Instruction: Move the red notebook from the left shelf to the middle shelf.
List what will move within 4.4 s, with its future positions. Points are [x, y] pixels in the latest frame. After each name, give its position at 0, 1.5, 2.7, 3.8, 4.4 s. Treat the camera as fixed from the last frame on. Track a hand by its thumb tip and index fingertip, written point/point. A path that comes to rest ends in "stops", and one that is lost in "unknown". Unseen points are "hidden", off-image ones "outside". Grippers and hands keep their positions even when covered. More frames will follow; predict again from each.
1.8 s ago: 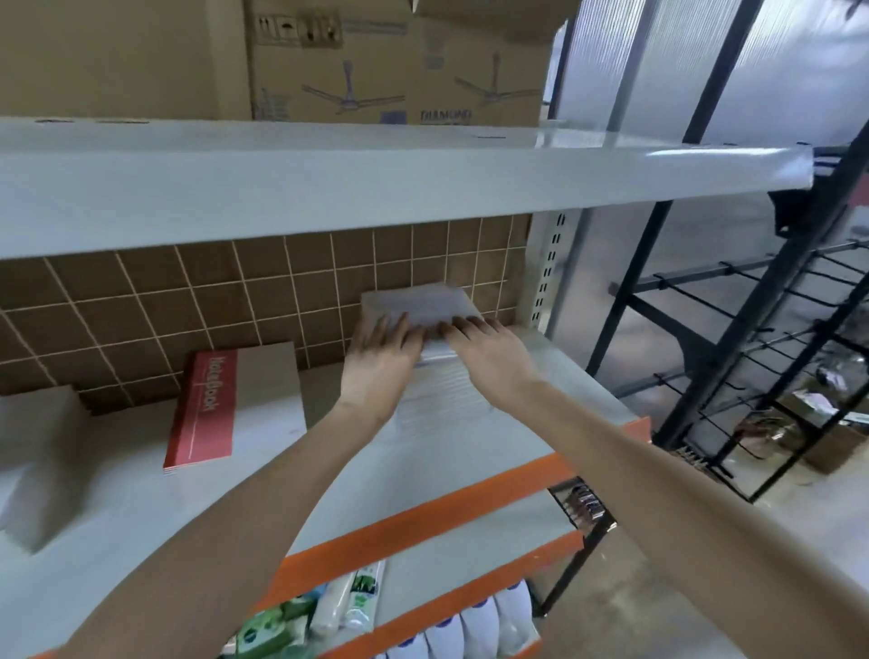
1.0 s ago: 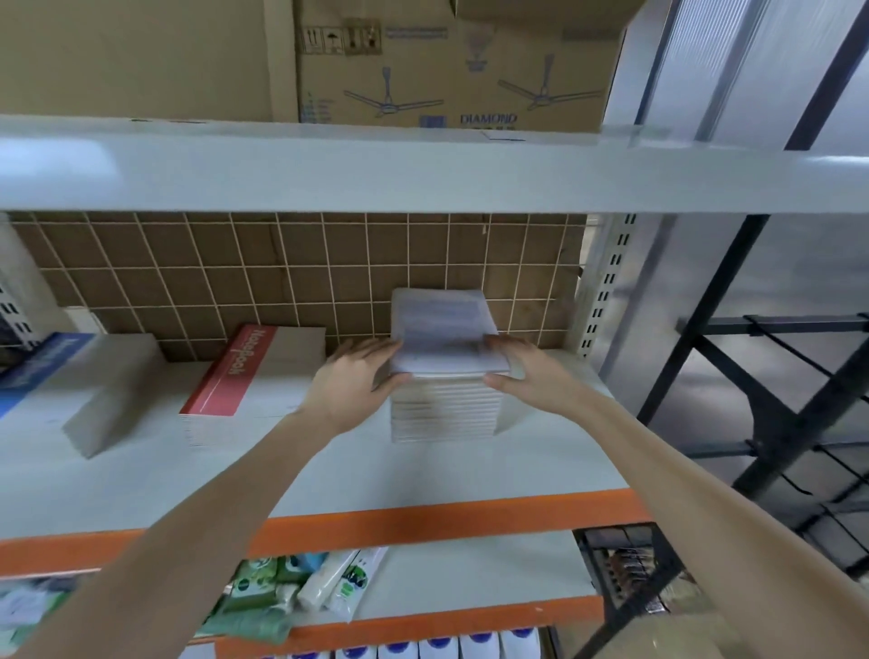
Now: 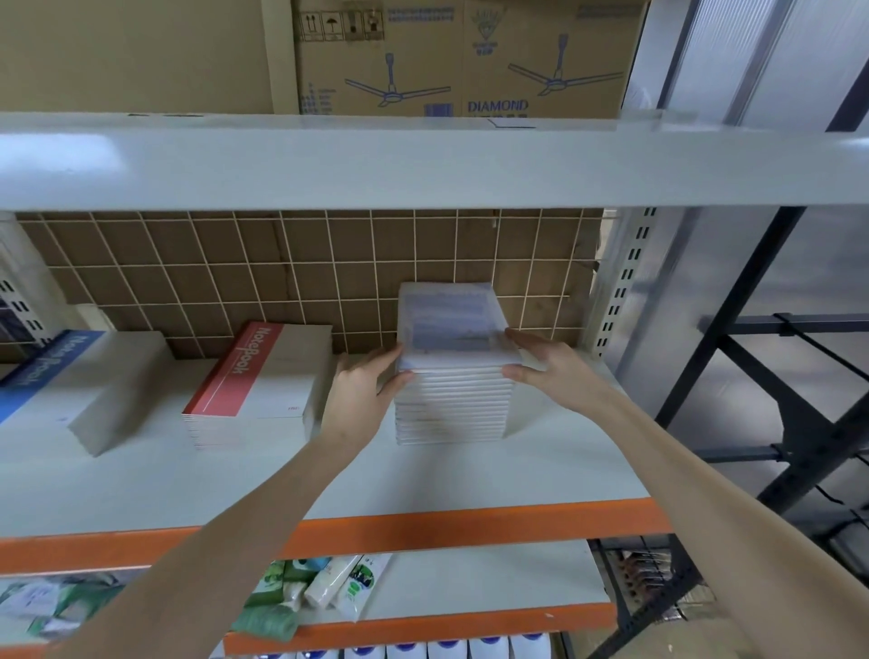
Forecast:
left hand: [409, 369]/[398, 339] [383, 334]/[396, 326] [372, 294]/[399, 304] [359, 352]/[390, 359] [351, 385]/[387, 395]
right hand: [501, 370]/[506, 332] [520, 329]/[492, 335] [520, 285]/[492, 304] [536, 338]/[495, 354] [541, 362]/[495, 378]

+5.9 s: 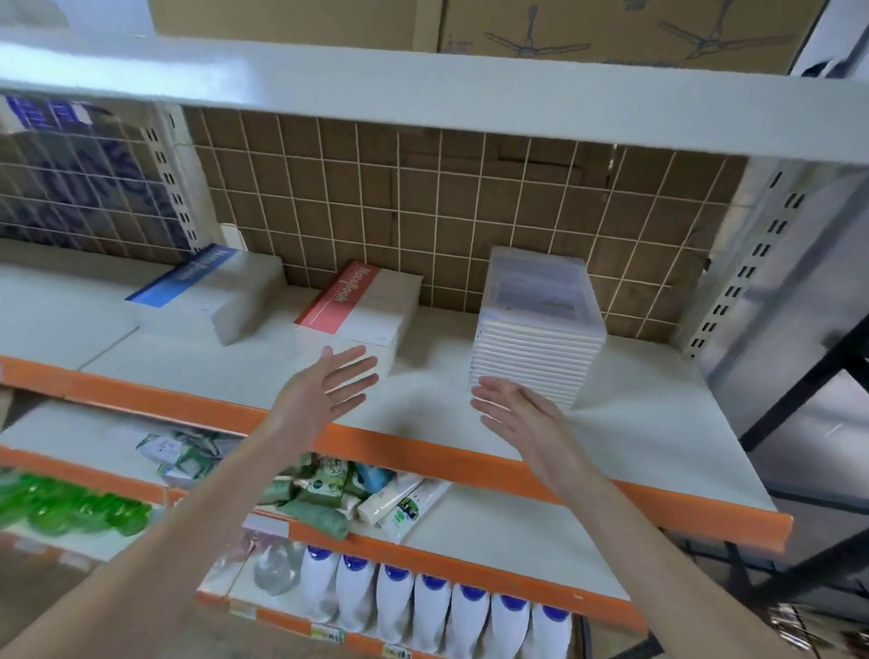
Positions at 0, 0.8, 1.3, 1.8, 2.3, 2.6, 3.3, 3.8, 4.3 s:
left hand: [335, 345]/[369, 351] [268, 312]/[298, 319] [272, 315]/[301, 319] [270, 316]/[301, 320] [276, 320]/[301, 323] [275, 322]/[297, 329] [275, 321]/[300, 333] [275, 322]/[295, 332] [270, 319]/[292, 326]
right hand: [499, 389]/[477, 387] [428, 338]/[406, 341] [429, 338]/[397, 339] [417, 339]/[395, 339] [417, 342]/[400, 343] [426, 348]/[406, 355] [422, 346]/[401, 352] stops

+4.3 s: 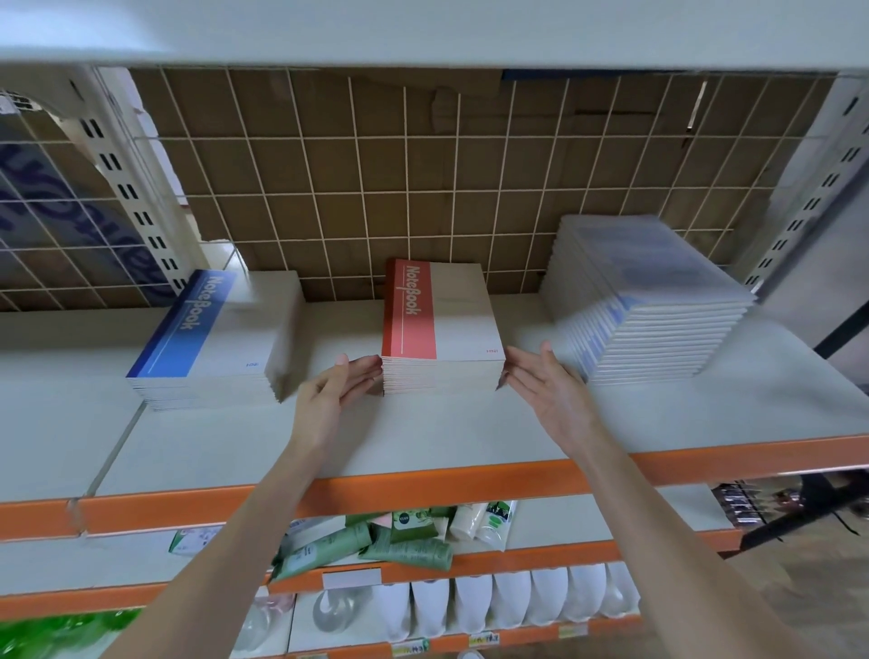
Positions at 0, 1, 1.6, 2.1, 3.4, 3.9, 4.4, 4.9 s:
left hand: [345, 357]/[375, 359] [337, 340]/[374, 363] [346, 368]/[381, 386] [349, 366]/[381, 385] [34, 389]/[107, 395] [68, 367]/[116, 375] [98, 375]/[132, 383] [91, 374]/[129, 372]
right hand: [537, 347]/[503, 351] [546, 341]/[503, 364] [546, 352]/[503, 380] [543, 351]/[502, 381] [328, 349]/[305, 365] [292, 352]/[269, 372] [298, 359]/[270, 371] [294, 360]/[267, 371]

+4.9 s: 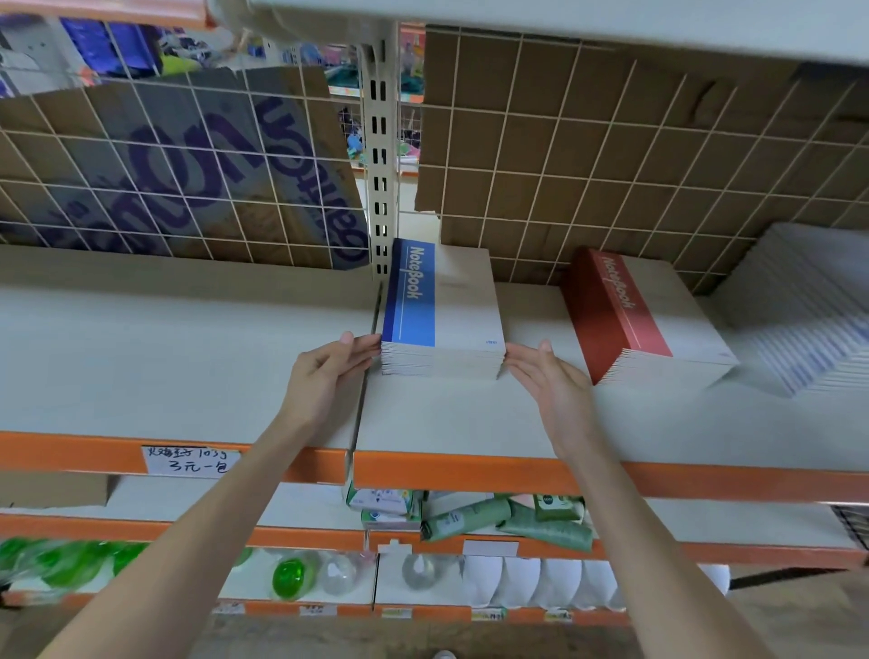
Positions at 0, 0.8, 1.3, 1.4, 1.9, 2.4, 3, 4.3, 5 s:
left hand: [348, 335]/[378, 336] [349, 337]/[375, 342] [349, 338]/[377, 347] [348, 338]/[377, 347] [345, 337]/[369, 333] [346, 337]/[370, 333] [351, 340]/[375, 345] [352, 319]/[380, 325] [415, 338]/[429, 303]
right hand: [540, 343]/[505, 350] [544, 343]/[509, 357] [539, 344]/[508, 361] [539, 345]/[506, 360] [546, 349]/[511, 356] [547, 350]/[513, 354] [535, 351]/[504, 364] [534, 328]/[502, 338] [459, 343]/[449, 306]

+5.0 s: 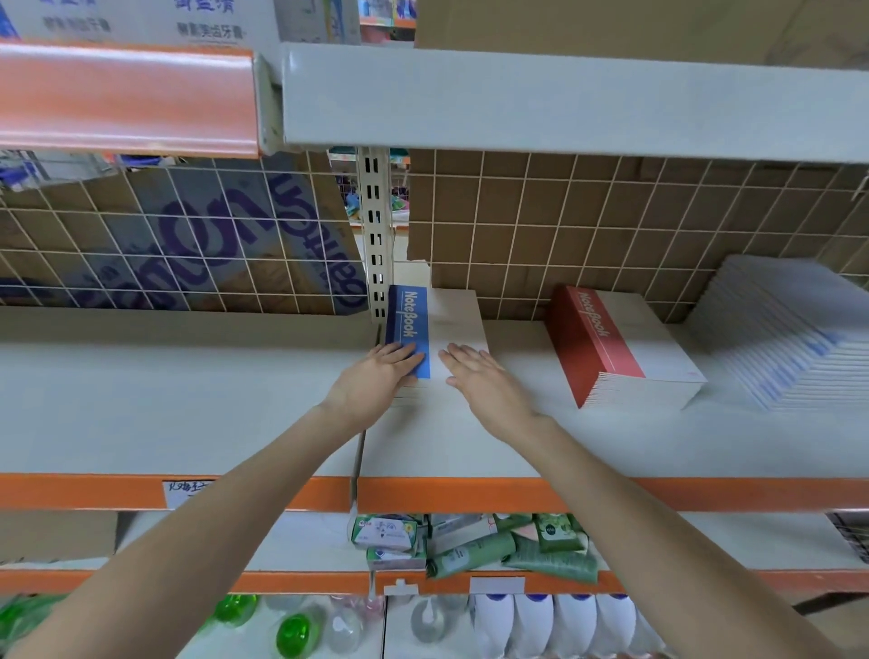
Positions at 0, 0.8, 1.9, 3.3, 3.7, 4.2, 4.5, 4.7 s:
stack of blue notebooks: [436, 340] [436, 343] [414, 344] stops
left hand: [411, 372]/[422, 340] [413, 383]/[422, 343] [633, 370]/[625, 332] [613, 378]/[612, 344] [610, 382]/[613, 339] [609, 393]/[609, 336] stops
right hand: [451, 375]/[441, 342] [449, 384]/[444, 340] [676, 373]/[667, 331] [678, 385]/[667, 338] [671, 392]/[669, 335] [661, 401]/[668, 335] stops

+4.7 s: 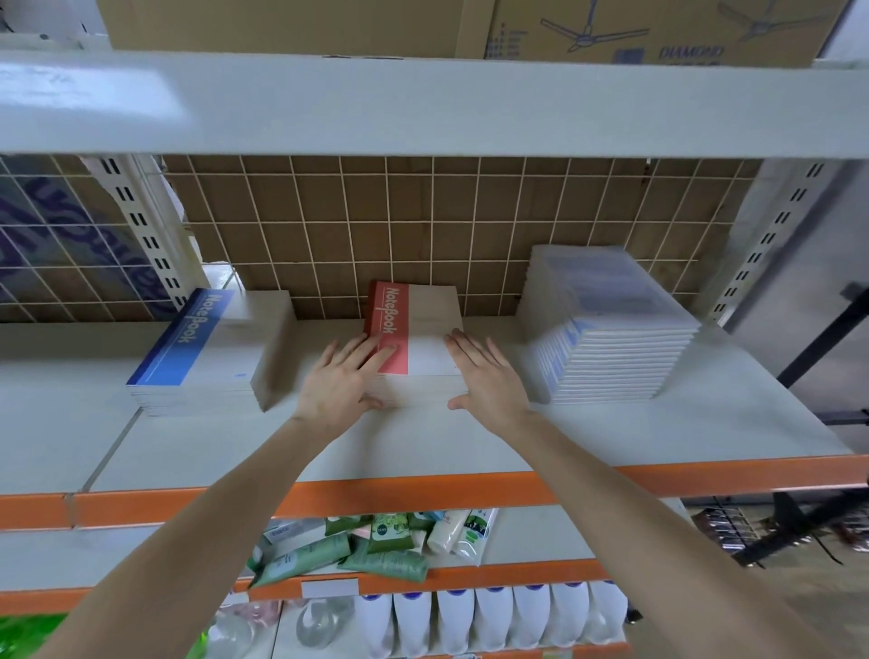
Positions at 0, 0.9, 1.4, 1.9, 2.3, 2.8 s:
left hand: [386, 396]/[389, 334] [608, 348]/[599, 286] [594, 348]/[594, 291] [589, 367]/[599, 295] [594, 380]/[613, 302] [592, 404]/[622, 317]
right hand: [444, 400]/[448, 329] [650, 352]/[657, 279] [648, 354]/[642, 285] [640, 373]/[640, 290] [639, 384]/[652, 294] [638, 406]/[656, 312]

